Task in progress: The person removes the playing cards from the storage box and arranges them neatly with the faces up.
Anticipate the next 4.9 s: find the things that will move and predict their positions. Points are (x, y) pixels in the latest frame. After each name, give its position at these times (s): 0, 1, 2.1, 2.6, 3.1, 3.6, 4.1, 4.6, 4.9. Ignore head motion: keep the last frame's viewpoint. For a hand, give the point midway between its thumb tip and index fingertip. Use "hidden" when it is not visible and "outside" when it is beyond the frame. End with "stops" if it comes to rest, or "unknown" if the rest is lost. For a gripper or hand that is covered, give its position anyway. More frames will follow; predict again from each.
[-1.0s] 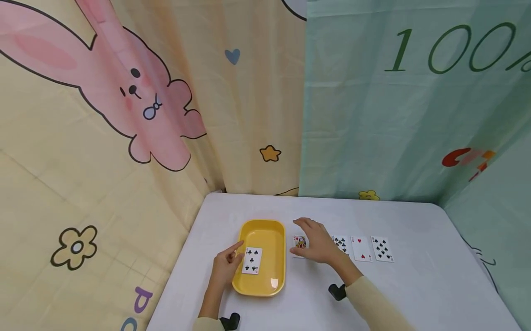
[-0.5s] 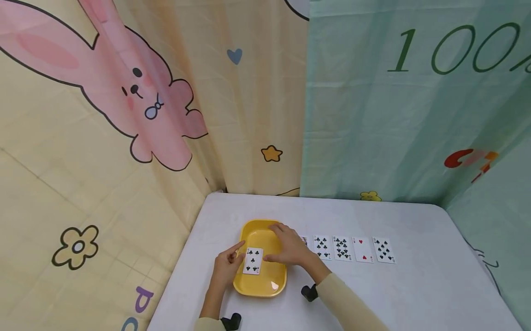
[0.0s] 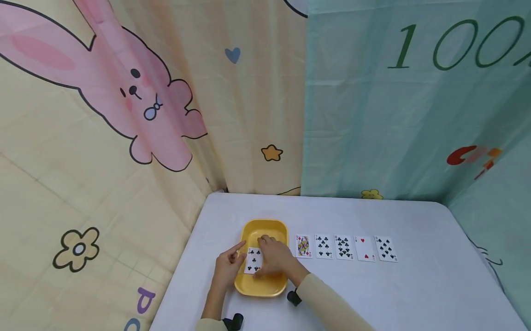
five of clubs card: (254, 260) (255, 259) (296, 247) (306, 262) (305, 275) (304, 278) stops
right hand: (252, 259) (255, 262) (297, 250) (306, 263) (305, 276) (304, 279) (304, 277) (277, 253) (258, 255)

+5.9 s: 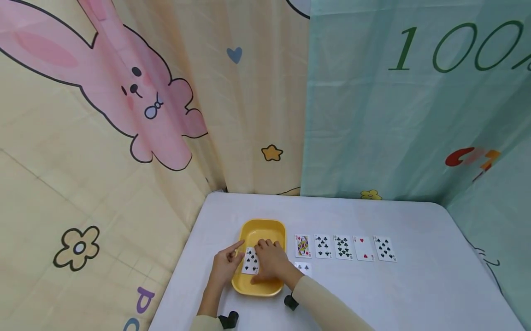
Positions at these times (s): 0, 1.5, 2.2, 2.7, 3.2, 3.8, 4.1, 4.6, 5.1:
seven of spades card: (251, 261) (291, 250) (315, 256) (328, 268) (328, 276) stops
right hand: (250, 267) (289, 251) (315, 257) (327, 269) (328, 278) (329, 278) (329, 278) (326, 265) (306, 246)

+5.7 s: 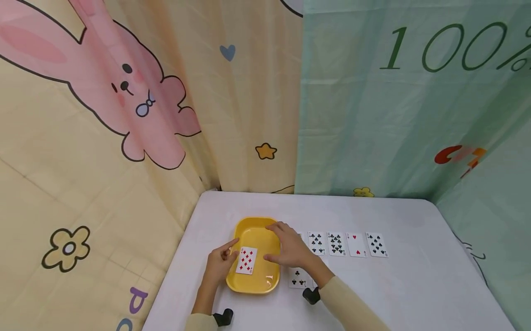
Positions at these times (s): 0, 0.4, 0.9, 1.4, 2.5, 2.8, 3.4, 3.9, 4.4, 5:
eight of diamonds card: (246, 260) (246, 260) (245, 261) (246, 261) (254, 255) (266, 251) (298, 250) (324, 253) (340, 259) (350, 273)
right hand: (262, 243) (243, 253) (242, 267) (244, 265) (253, 256) (264, 252) (297, 253) (325, 255) (341, 262) (351, 274)

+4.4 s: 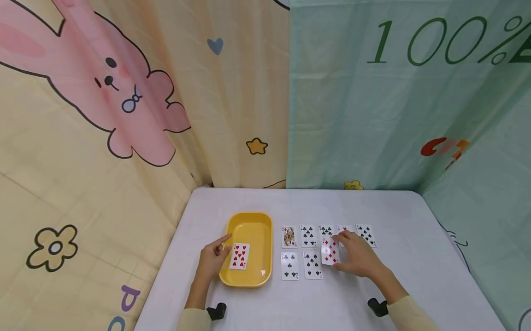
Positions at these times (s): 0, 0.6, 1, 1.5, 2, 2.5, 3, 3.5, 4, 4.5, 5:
eight of diamonds card: (330, 251) (339, 263) (334, 262) stops
right hand: (332, 254) (341, 265) (335, 264) (335, 258) (320, 238) (286, 230) (262, 235) (242, 249) (235, 259) stops

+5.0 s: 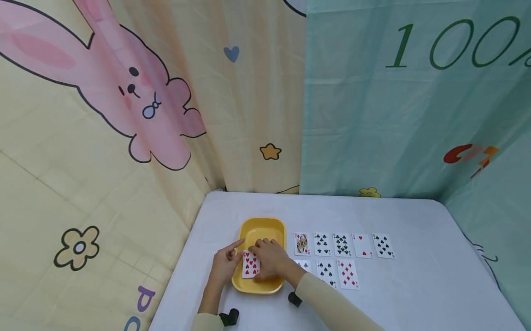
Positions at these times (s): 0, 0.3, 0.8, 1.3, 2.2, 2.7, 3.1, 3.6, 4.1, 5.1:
nine of hearts card: (251, 264) (252, 265) (252, 263) (269, 255) (342, 254) (368, 265) (372, 276) (371, 276) (371, 276) hidden
right hand: (248, 267) (250, 266) (250, 266) (269, 258) (343, 256) (370, 268) (373, 279) (373, 279) (375, 274) (310, 239)

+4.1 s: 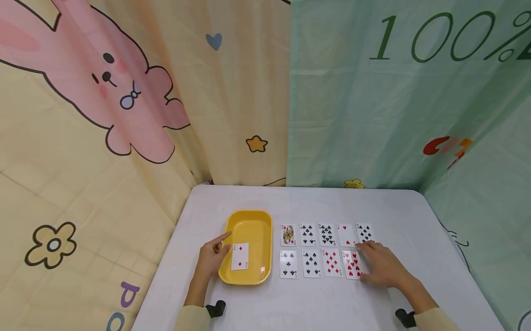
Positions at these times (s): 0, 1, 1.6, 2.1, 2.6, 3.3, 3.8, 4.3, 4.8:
two of diamonds card: (240, 257) (240, 257) (240, 257) (239, 258) (239, 259) (244, 251) (287, 232) (316, 231) (342, 238)
right hand: (357, 263) (295, 231) (245, 244) (238, 259) (238, 262) (243, 253) (286, 235) (318, 233) (346, 242)

